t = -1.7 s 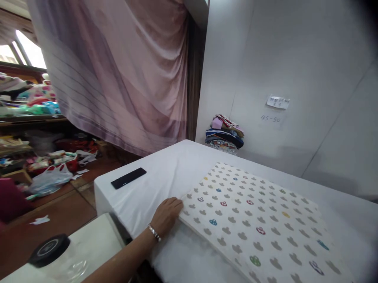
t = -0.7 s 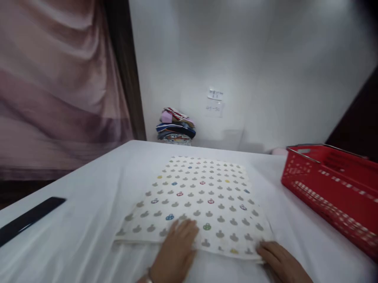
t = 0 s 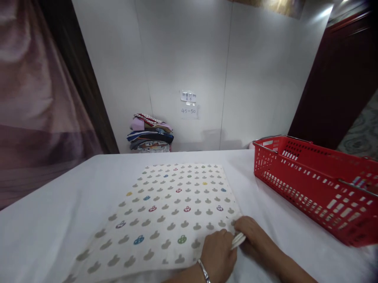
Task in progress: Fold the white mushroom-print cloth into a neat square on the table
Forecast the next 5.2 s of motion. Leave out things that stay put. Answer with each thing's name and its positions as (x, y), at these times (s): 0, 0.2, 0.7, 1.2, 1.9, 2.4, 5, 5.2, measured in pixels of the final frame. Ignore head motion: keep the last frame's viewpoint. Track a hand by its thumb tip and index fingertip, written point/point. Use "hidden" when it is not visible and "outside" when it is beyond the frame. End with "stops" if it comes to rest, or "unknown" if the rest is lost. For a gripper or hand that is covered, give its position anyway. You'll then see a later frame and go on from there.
white mushroom-print cloth: (171, 211) (172, 208) (176, 199) (174, 203) (155, 210) (138, 214) (155, 219) (143, 212)
right hand: (244, 239)/(236, 236) (238, 218)/(233, 215) (225, 185)/(222, 185) (219, 170)/(216, 167) (192, 151)/(191, 152) (157, 160)/(158, 159) (176, 165)/(179, 165) (177, 164)/(179, 162)

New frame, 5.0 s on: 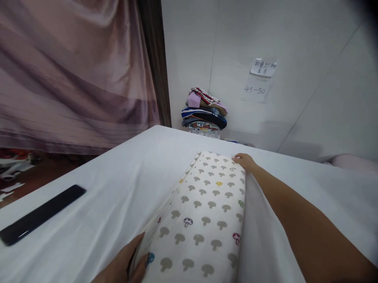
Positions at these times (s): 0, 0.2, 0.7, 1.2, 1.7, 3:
white mushroom-print cloth: (204, 214) (202, 215) (205, 220) (208, 225) (213, 236) (205, 241)
right hand: (234, 158)/(235, 158) (236, 157)/(237, 155) (219, 236)/(212, 214) outside outside/(203, 282) outside

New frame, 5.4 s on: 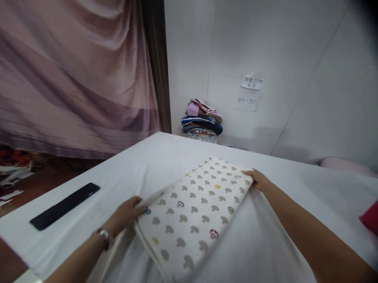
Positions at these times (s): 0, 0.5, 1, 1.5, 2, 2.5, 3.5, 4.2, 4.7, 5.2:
white mushroom-print cloth: (196, 211) (212, 228) (214, 227) (231, 222) (237, 228) (235, 226) (238, 227) (235, 227) (234, 223) (235, 219)
left hand: (149, 206)/(147, 208) (176, 181)/(175, 179) unknown

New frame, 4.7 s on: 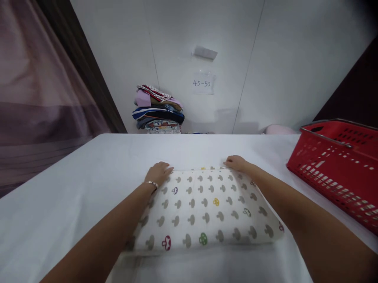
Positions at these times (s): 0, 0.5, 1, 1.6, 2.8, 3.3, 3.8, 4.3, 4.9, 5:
white mushroom-print cloth: (203, 208) (199, 207) (205, 218) (208, 220) (202, 214) (202, 212) (204, 211) (203, 213) (198, 216) (199, 215)
left hand: (172, 168)/(169, 168) (138, 211)/(132, 204) (127, 236)/(126, 218) (122, 236)/(123, 222) (139, 207)/(133, 202) (143, 206)/(136, 202) (148, 179)/(147, 179) (155, 177)/(153, 181) (154, 174)/(153, 177) (154, 173)/(153, 176)
right hand: (225, 163)/(227, 165) (263, 199)/(260, 194) (274, 226)/(272, 208) (274, 226)/(274, 206) (259, 197)/(262, 185) (253, 190)/(256, 179) (247, 180)/(250, 175) (219, 170)/(216, 167) (197, 174)/(198, 174) (196, 173)/(197, 173)

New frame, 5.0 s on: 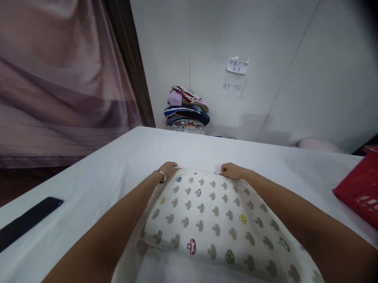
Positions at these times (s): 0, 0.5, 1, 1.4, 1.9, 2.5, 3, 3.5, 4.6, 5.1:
white mushroom-print cloth: (221, 220) (220, 219) (220, 219) (219, 219) (216, 220) (212, 220) (218, 220) (224, 213) stops
left hand: (181, 168)/(179, 171) (184, 168)/(181, 168) (176, 186)/(170, 184) (175, 187)/(169, 186) (158, 215)/(155, 220) (155, 211)/(150, 229) (156, 208)/(152, 219) (189, 172)/(186, 168) (219, 176)/(209, 174) (220, 175)/(216, 174)
right hand: (221, 176)/(222, 177) (214, 175)/(212, 176) (200, 172)/(197, 172) (198, 171)/(196, 171) (184, 172)/(183, 171) (171, 172)/(172, 171) (210, 166)/(209, 169) (288, 196)/(284, 192) (260, 188)/(259, 184) (257, 184)/(254, 180)

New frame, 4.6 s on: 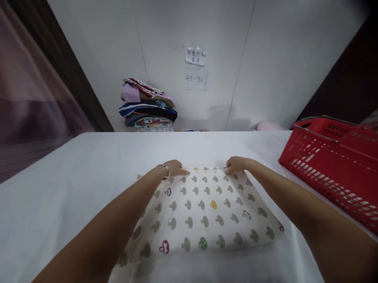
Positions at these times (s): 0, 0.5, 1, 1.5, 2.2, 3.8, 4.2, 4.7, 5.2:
white mushroom-print cloth: (200, 209) (201, 207) (200, 206) (199, 207) (197, 205) (197, 206) (214, 216) stops
left hand: (189, 173)/(181, 173) (191, 172)/(188, 171) (192, 170)/(189, 170) (173, 170)/(172, 170) (163, 187)/(162, 175) unknown
right hand: (228, 174)/(228, 171) (226, 171)/(224, 168) (223, 168)/(225, 169) (217, 178)/(213, 167) (223, 186)/(220, 172) (267, 208)/(262, 205) (266, 205)/(264, 189) (221, 234)/(213, 210) (219, 230)/(211, 207)

